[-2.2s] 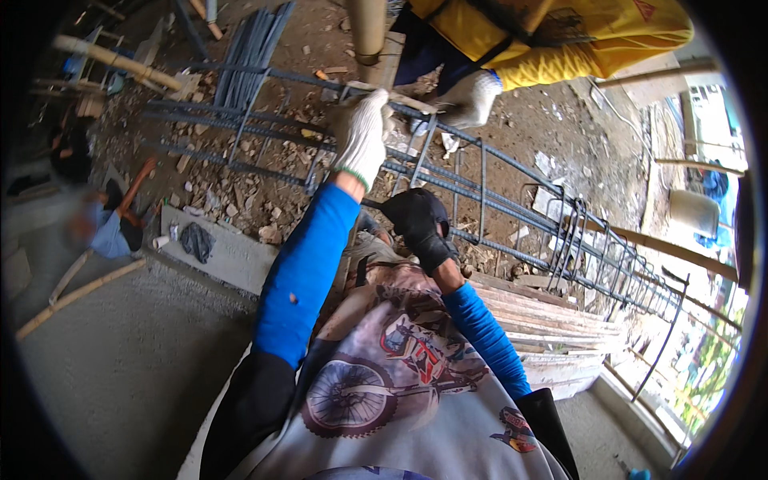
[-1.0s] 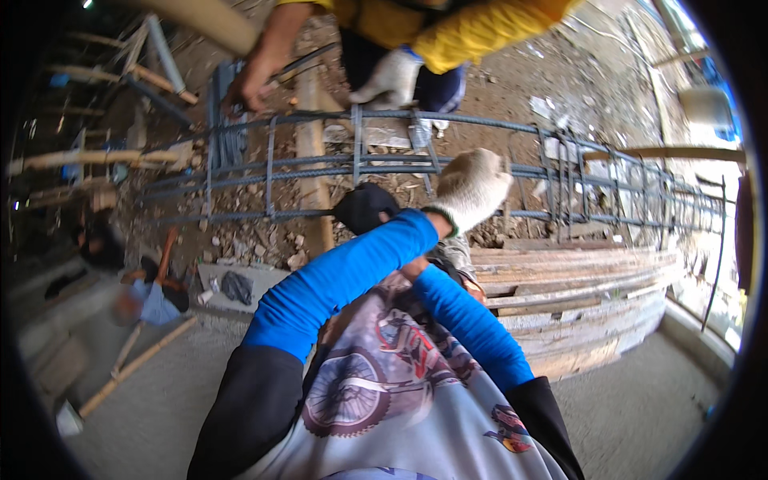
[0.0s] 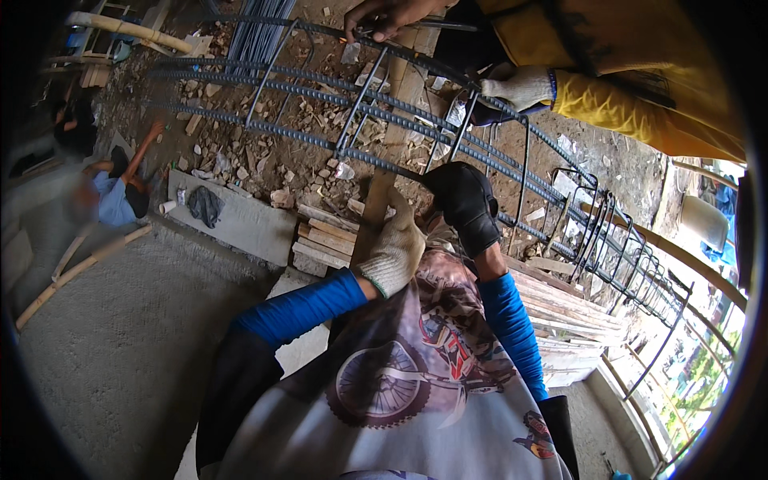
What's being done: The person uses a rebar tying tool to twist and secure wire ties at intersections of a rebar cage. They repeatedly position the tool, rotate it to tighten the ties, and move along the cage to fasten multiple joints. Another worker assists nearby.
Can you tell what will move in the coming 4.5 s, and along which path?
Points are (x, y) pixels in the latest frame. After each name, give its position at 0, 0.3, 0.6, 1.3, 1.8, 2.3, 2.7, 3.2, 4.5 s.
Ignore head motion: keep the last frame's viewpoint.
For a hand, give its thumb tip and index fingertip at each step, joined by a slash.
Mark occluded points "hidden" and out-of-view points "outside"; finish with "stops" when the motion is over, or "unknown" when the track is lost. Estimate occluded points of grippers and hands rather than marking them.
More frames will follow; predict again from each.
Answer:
thin tie wire: hidden (417, 217) (431, 219) (426, 198) (429, 187) (430, 189) (440, 194) (435, 190) hidden
left hand: (404, 229)/(405, 213) (401, 237)/(396, 221) (414, 245)/(414, 233) (424, 198)/(421, 183) (431, 198)/(424, 179) (430, 198)/(426, 183) (435, 198)/(431, 182) (432, 194)/(426, 180) (423, 190)/(415, 162)
right hand: (432, 192)/(430, 171) (432, 196)/(429, 180) (426, 195)/(420, 183) (425, 187)/(426, 192) (426, 192)/(429, 189) (431, 199)/(432, 186) (482, 239)/(485, 216) (457, 313)/(449, 295) (401, 232)/(405, 216)

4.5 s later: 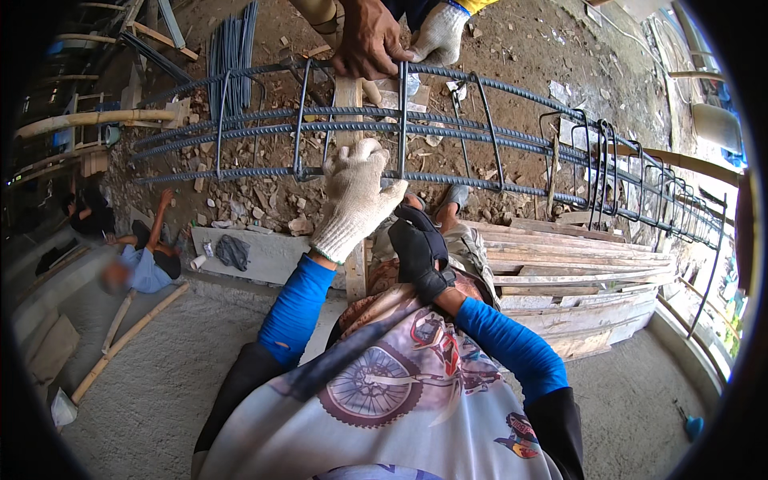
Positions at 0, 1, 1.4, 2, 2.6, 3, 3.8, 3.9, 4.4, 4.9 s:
right hand: (397, 229)/(398, 212) (388, 222)/(389, 212) (386, 222)/(386, 214) (408, 170)/(405, 161) (418, 212)/(419, 216) (420, 199)/(417, 200) (406, 186)/(409, 188) (413, 196)/(414, 202) (425, 208)/(423, 214) (405, 190)/(404, 194)

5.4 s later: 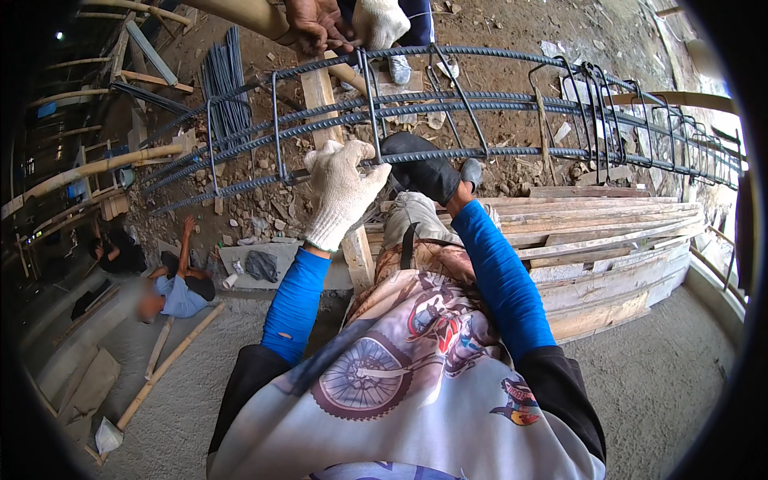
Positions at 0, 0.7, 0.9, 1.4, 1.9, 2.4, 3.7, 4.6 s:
left hand: (385, 171)/(370, 157) (383, 168)/(369, 157) (382, 168)/(368, 156) (384, 167)/(371, 156) (385, 167)/(370, 146) (396, 165)/(385, 148) (393, 154)/(373, 161) (385, 151)/(364, 158)
right hand: (394, 168)/(385, 158) (415, 187)/(411, 189) (406, 173)/(397, 184) (414, 156)/(386, 154) (414, 170)/(397, 176) (401, 155)/(396, 130) (387, 213)/(399, 188) (379, 206)/(373, 195)

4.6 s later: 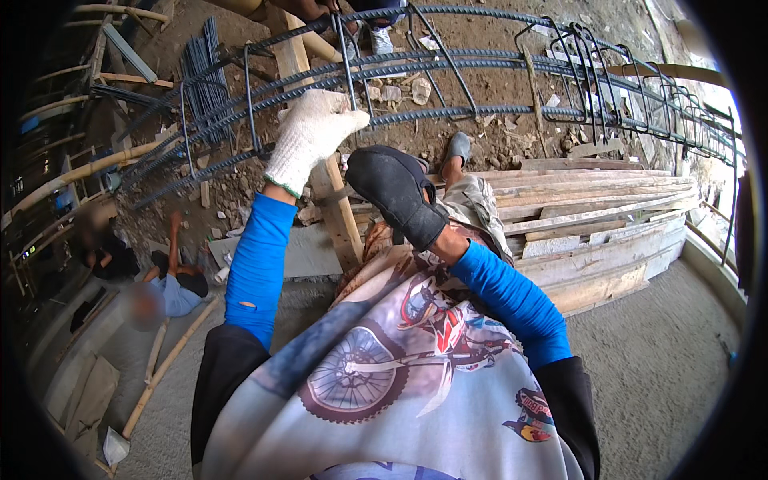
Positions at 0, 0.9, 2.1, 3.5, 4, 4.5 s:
thin tie wire: hidden (372, 135) (383, 128) (390, 121) (391, 123) (382, 122)
left hand: (365, 117)/(343, 126) (371, 147)/(376, 129) (398, 135)/(384, 129) (384, 130)/(376, 127) (388, 130)/(377, 126) (390, 128)/(374, 126)
right hand: (362, 178)/(356, 165) (405, 149)/(376, 144) (401, 122)/(383, 124) (414, 125)/(401, 115) (407, 137)/(405, 130) (394, 134)/(387, 112)

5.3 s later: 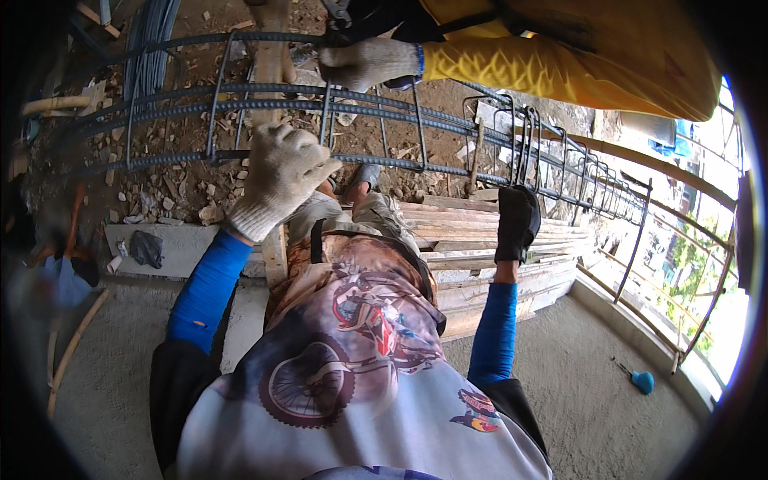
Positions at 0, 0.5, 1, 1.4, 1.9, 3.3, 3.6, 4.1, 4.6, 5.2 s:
long-handled steel tying pliers: (526, 150) (526, 151) (529, 148) (553, 182) (362, 215) (320, 200) (313, 201) (306, 206) (279, 210) (280, 223)
thin tie wire: hidden hidden hidden hidden (317, 166) (349, 163) (356, 164) (359, 163) hidden hidden
left hand: (333, 166)/(323, 159) (330, 166)/(321, 155) (334, 171)/(321, 158) (313, 166)/(322, 154) (317, 196)/(317, 179) (330, 157)/(342, 165) (334, 159)/(334, 162) (340, 160)/(362, 164) (373, 215)/(381, 209) (346, 170)/(369, 183)
right hand: (511, 194)/(516, 187) (508, 175)/(522, 165) (514, 165)/(513, 162) (535, 211)/(535, 209) (429, 259)/(421, 253) (402, 245)/(403, 214) (398, 261)/(392, 218) (386, 261)/(386, 234) (369, 289)/(363, 269) (355, 293)/(352, 281)

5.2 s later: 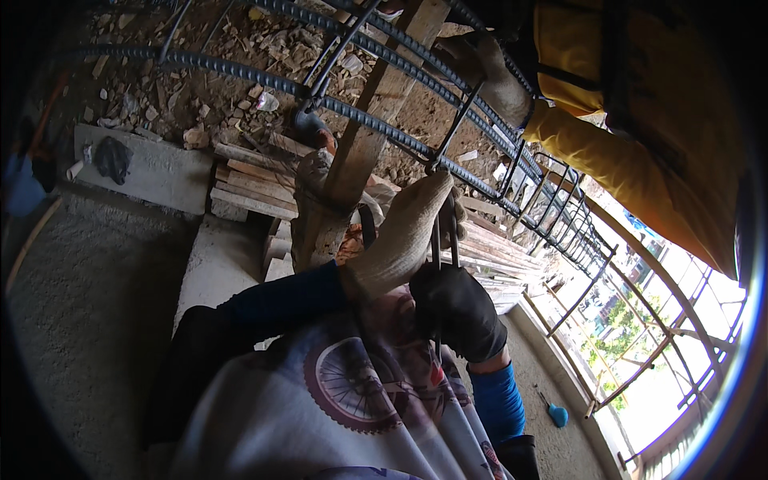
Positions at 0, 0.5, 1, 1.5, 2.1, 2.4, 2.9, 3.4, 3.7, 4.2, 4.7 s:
long-handled steel tying pliers: (444, 252) (450, 245) (450, 243) (441, 240) (395, 216) (389, 212) (384, 220) (372, 211) (368, 203) (397, 253) (412, 253)
left hand: (442, 174)/(454, 195) (443, 192)/(447, 194) (401, 152)/(399, 132) (409, 146)/(407, 128) (400, 130)/(399, 130) (397, 126)/(397, 121) (389, 131)/(390, 126) (386, 132)/(384, 132) (386, 129)/(383, 130) (392, 143)/(385, 132) (408, 208)/(402, 202)
right hand: (413, 304)/(415, 292) (434, 288)/(473, 253) (432, 299)/(439, 279) (444, 290)/(422, 275) (356, 254)/(353, 255) (342, 259)/(340, 255) (338, 266)/(344, 264) (334, 252)/(331, 256) (329, 245)/(332, 244) (349, 312)/(359, 303) (392, 308)/(388, 314)

